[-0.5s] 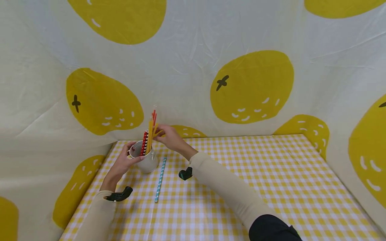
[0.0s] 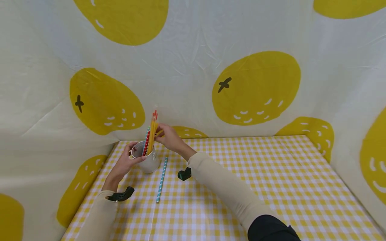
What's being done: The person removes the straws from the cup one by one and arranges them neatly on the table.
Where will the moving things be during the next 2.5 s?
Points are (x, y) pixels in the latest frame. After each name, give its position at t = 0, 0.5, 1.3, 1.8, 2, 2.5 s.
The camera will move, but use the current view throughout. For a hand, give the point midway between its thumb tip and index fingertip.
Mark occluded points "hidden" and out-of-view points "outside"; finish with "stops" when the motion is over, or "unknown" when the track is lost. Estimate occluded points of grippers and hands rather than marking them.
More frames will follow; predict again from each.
black-and-white striped paper straw: hidden (152, 147) (155, 141) (159, 132) (162, 129) (173, 131)
right hand: (156, 136) (156, 143) (160, 133) (165, 121) (169, 115) (177, 114)

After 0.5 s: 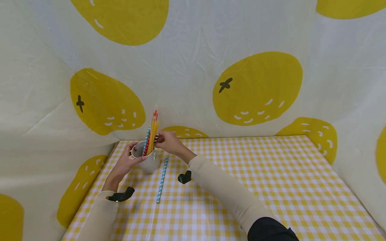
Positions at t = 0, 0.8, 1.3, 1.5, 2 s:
black-and-white striped paper straw: (152, 147) (156, 141) (159, 132) (162, 129) (173, 131)
right hand: (156, 143) (161, 133) (166, 121) (169, 115) (177, 114)

